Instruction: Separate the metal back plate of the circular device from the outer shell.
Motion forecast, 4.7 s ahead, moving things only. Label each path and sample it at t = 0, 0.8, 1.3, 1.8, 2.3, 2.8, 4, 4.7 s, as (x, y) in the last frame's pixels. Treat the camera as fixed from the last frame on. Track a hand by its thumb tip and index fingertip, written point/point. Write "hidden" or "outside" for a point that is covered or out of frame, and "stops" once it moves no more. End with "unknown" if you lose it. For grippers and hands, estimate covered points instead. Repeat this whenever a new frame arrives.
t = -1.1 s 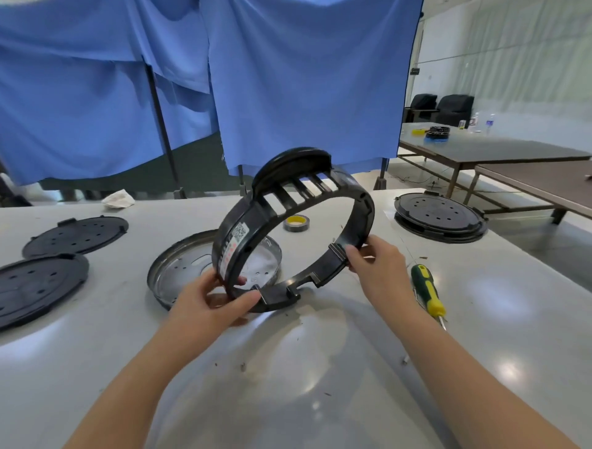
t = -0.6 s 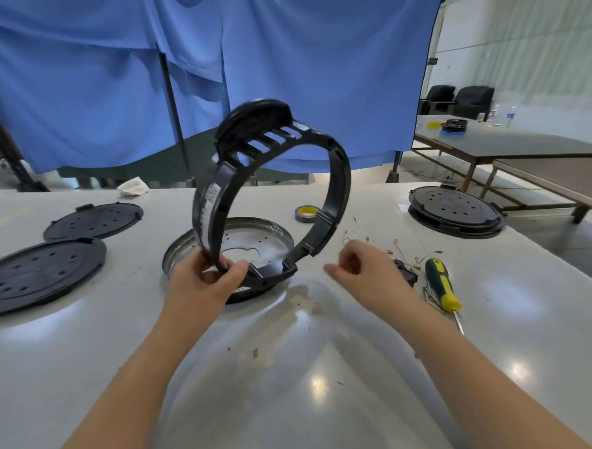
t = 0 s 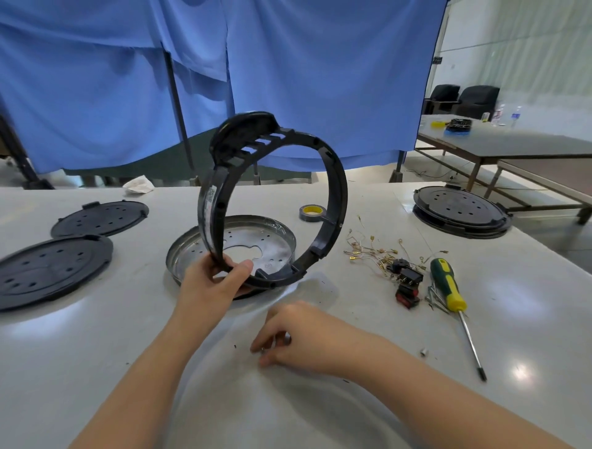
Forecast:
black plastic ring shell: (271, 204) (283, 204) (286, 204) (291, 206) (293, 209) (297, 211) (316, 221) (325, 223)
left hand: (247, 260)/(234, 271) (258, 263)/(244, 274) (264, 263)/(248, 272) (268, 267)/(251, 279) (269, 268)/(252, 281) (270, 270)/(255, 280) (282, 285)/(271, 287) (292, 290)/(285, 281)
right hand: (257, 357)/(248, 347) (339, 389)/(343, 381) outside (406, 344)/(401, 341) (419, 352)/(415, 354) (435, 310)/(424, 310) (364, 255)/(363, 252) (368, 251)/(367, 253)

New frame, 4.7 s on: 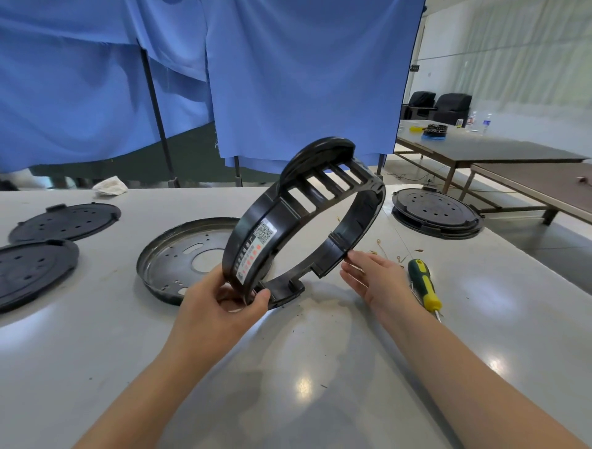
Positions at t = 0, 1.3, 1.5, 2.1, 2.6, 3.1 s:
black plastic ring shell: (303, 225) (308, 229) (309, 230) (326, 264) (337, 313) (322, 338)
left hand: (269, 294)/(261, 286) (271, 294)/(260, 278) (271, 293)/(260, 279) (266, 309)/(249, 289) (269, 328)/(238, 316) (254, 335)/(232, 331)
right hand: (347, 252)/(347, 255) (333, 273)/(338, 265) (329, 272)/(335, 269) (401, 309)/(408, 310) (417, 303)/(414, 305) (405, 303)/(399, 301)

